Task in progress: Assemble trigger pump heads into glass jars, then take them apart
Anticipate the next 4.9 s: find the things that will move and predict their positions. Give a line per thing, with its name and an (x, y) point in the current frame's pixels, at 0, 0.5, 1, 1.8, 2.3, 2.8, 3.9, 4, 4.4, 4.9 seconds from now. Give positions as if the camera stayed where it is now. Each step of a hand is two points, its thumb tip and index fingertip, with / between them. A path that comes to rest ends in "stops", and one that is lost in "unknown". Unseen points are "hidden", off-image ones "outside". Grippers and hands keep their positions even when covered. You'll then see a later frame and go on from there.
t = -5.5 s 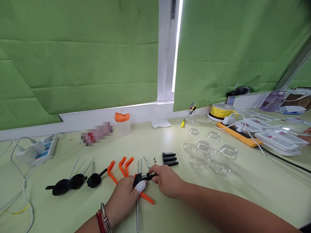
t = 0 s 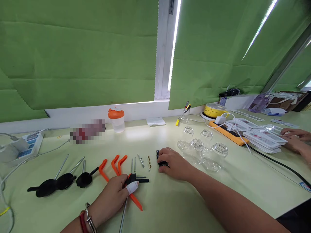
black pump head with metal tube: (132, 179) (132, 185) (132, 185) (132, 186) (134, 199) (121, 186) (154, 161) (154, 162) (153, 164) (147, 175)
orange trigger lever: (135, 199) (134, 208) (134, 207) (128, 211) (117, 213) (106, 215) (107, 184) (108, 183) hidden hidden
black plunger with spring: (163, 164) (168, 168) stops
left hand: (138, 183)/(133, 191) (138, 191)/(131, 194) (138, 192)/(132, 194) (133, 194)/(132, 196) (127, 206)/(133, 201) (117, 197)/(121, 194) (110, 167)/(110, 162) (112, 165)/(111, 161) unknown
right hand: (160, 170)/(158, 165) (146, 177)/(140, 171) (154, 173)/(150, 175) (146, 186)/(147, 192) (136, 184)/(141, 188) (133, 169)/(132, 171) (157, 163)/(160, 172) (158, 164)/(162, 174) (157, 167)/(159, 175) (152, 175)/(158, 185)

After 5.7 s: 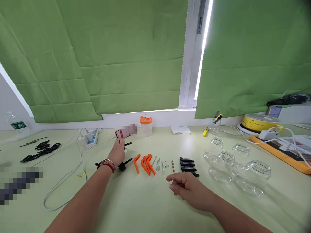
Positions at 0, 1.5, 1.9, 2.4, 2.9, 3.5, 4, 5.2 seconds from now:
black pump head with metal tube: (121, 148) (124, 158) (124, 158) hidden hidden (126, 151) (154, 168) (154, 177)
small brass nozzle tip: hidden (173, 169) (173, 169) (173, 169) (173, 169) (172, 169) (179, 167) hidden
left hand: (124, 149)/(127, 146) outside/(183, 198) (164, 217)/(175, 185) (136, 154)/(134, 147) (125, 157)/(124, 160) (125, 151)/(124, 146) (145, 172)/(154, 164) (154, 171)/(156, 168)
right hand: (171, 185)/(166, 182) (168, 231)/(150, 198) (167, 223)/(151, 192) (179, 168)/(173, 171) (176, 170)/(174, 174) (175, 171)/(174, 175) (179, 165)/(179, 164) (179, 169)/(179, 169)

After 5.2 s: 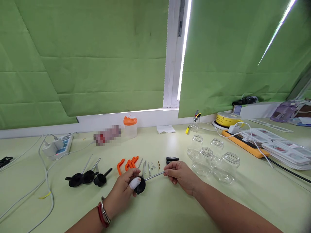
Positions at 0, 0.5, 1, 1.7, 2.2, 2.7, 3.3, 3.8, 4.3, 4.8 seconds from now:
black pump head with metal tube: (140, 185) (139, 185) (140, 184) (140, 184) (139, 184) (139, 184) (138, 184) (137, 184) (136, 189) (134, 202)
black plunger with spring: hidden hidden hidden hidden hidden hidden (170, 171) (171, 168) (171, 166) (172, 163)
black plunger with spring: (173, 162) (173, 162) (173, 162) (173, 162) (173, 162) (173, 162) (168, 162) (168, 159) (169, 158) (169, 156)
black plunger with spring: (172, 159) (172, 159) (172, 159) (172, 159) (172, 159) (172, 159) (168, 158) (168, 156) (168, 154) (168, 152)
small brass nozzle tip: hidden hidden hidden hidden hidden (168, 177) (168, 177) (166, 178) (173, 182) (181, 201)
left hand: (139, 177)/(142, 173) (147, 184)/(145, 188) (146, 189)/(147, 182) (145, 187)/(147, 181) (145, 188)/(146, 182) (144, 187)/(147, 180) (144, 187)/(146, 181) (145, 188)/(147, 184) (142, 196)/(147, 186) (139, 213)/(147, 196)
right hand: (166, 171)/(166, 171) (166, 177)/(166, 176) (168, 175)/(168, 175) (167, 175)/(169, 177) (169, 176)/(169, 179) (168, 177)/(167, 178) (171, 164)/(167, 156) (163, 159)/(163, 150) (154, 168)/(151, 154) (113, 185)/(114, 170)

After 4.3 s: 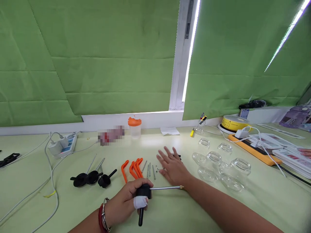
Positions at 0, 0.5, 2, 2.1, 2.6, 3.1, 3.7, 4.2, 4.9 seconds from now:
black pump head with metal tube: (143, 193) (142, 207) (144, 203) (144, 203) (133, 196) (132, 189) (132, 191) (133, 192) (141, 177)
black pump head with metal tube: (81, 180) (81, 180) (81, 180) (81, 180) (81, 180) (90, 175) (92, 173) (101, 171) (104, 169)
black pump head with metal tube: (93, 177) (93, 177) (93, 177) (93, 177) (93, 177) (104, 165) hidden hidden (116, 158)
orange trigger lever: (123, 168) (126, 163) (145, 158) stops
orange trigger lever: (138, 164) (140, 160) hidden hidden (152, 155) stops
small brass nozzle tip: (182, 187) (192, 209) (190, 205) (189, 205) (182, 190) (175, 181) (177, 184) (178, 186) (169, 166)
left hand: (149, 200)/(153, 189) (146, 218)/(154, 200) (149, 215)/(156, 201) (149, 216)/(155, 202) (137, 203)/(146, 190) (136, 194)/(144, 183) (136, 197)/(146, 186) (137, 196)/(146, 186) (147, 179)/(149, 172)
right hand: (159, 171)/(156, 156) (117, 187)/(118, 171) (145, 170)/(141, 158) (146, 169)/(142, 156) (93, 195)/(84, 179) (94, 186)/(96, 171) (99, 171)/(93, 162) (106, 171)/(107, 171) (178, 170)/(172, 169)

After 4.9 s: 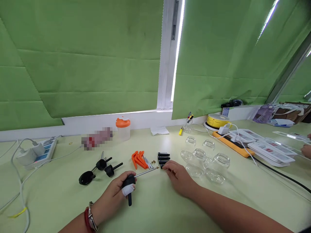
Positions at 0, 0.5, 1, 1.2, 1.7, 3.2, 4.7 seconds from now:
black pump head with metal tube: (129, 182) (134, 177) stops
left hand: (134, 184)/(138, 176) (139, 179)/(142, 173) (137, 179)/(141, 172) stops
right hand: (167, 171)/(161, 170) (162, 168)/(161, 169) (162, 171)/(158, 169) (160, 173)/(158, 172) (158, 171)/(158, 171) (158, 168)/(159, 173) (157, 171)/(159, 174)

